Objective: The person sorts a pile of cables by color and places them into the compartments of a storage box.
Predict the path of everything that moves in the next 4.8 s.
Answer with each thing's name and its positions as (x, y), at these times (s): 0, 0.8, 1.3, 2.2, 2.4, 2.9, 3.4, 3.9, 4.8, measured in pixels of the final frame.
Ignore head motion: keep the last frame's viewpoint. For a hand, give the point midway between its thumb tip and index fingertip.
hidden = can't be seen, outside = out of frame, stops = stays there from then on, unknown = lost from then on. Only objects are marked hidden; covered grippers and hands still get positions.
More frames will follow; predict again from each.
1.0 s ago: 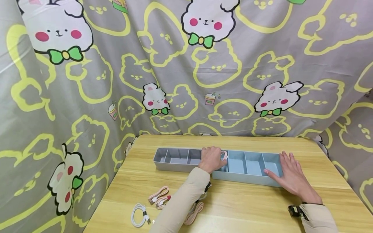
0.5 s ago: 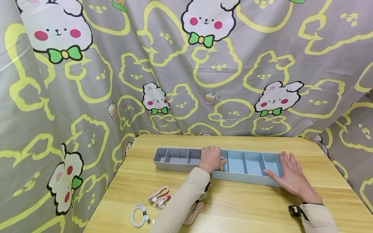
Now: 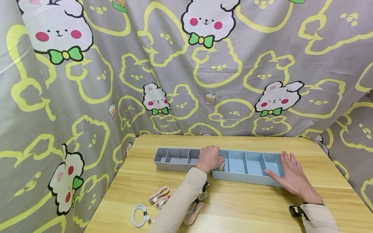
left hand: (219, 159) (216, 156) (210, 155) (193, 157) (188, 159) (167, 166) (158, 175) (154, 185) (158, 198)

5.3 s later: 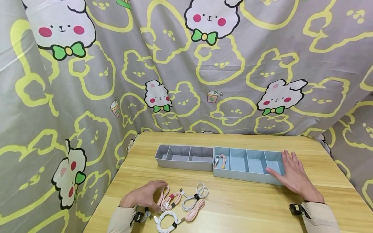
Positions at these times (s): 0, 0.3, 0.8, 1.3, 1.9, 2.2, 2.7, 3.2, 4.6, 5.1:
pink cable with white plugs: (163, 196) (163, 196) (163, 193) (162, 191) (162, 184) (164, 181) (166, 177) (171, 172) (181, 165) (185, 162)
left hand: (164, 200) (164, 200) (165, 198) (164, 194) (163, 186) (165, 182) (168, 177) (171, 173) (182, 166) (186, 163)

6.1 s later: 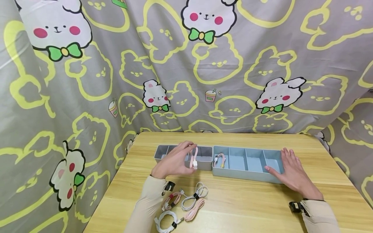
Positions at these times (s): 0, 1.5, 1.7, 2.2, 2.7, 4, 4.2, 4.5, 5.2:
pink cable with white plugs: (194, 158) (210, 157) (211, 157) (213, 158) (215, 158) (225, 156) (227, 156) (228, 156) (232, 156)
left hand: (197, 158) (213, 157) (214, 158) (217, 158) (219, 158) (229, 156) (230, 156) (232, 156) (236, 157)

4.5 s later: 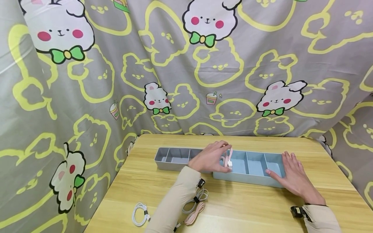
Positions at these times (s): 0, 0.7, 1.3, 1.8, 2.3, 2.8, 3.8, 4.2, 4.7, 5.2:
pink cable with white plugs: (229, 159) (232, 159) (235, 161) (237, 161) (237, 162) (237, 162) (237, 162) (237, 163) stops
left hand: (233, 159) (237, 160) (239, 161) (241, 162) stops

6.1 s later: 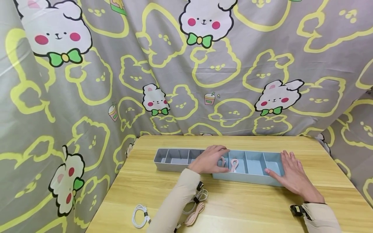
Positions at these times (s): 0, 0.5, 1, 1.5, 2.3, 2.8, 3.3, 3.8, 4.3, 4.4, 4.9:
left hand: (231, 161) (224, 161) (216, 161) (207, 161) (193, 165) (188, 171) (188, 179) (190, 188) (194, 194) (195, 195) (199, 195)

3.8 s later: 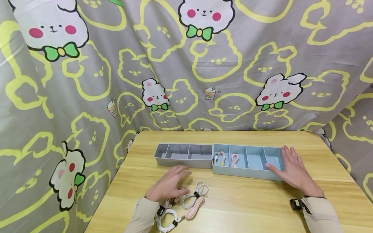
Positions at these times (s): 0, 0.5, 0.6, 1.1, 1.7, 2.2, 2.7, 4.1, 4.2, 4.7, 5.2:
white figure-eight cable with black strap: (196, 194) (196, 194) (196, 194) (196, 194) (196, 194) (196, 195) (196, 195) (196, 190) (196, 189) (196, 186) (196, 181)
left hand: (190, 183) (194, 189) (195, 190) (199, 190) (201, 192) (197, 200) (199, 200) (194, 196) (194, 195) (194, 191) (195, 187)

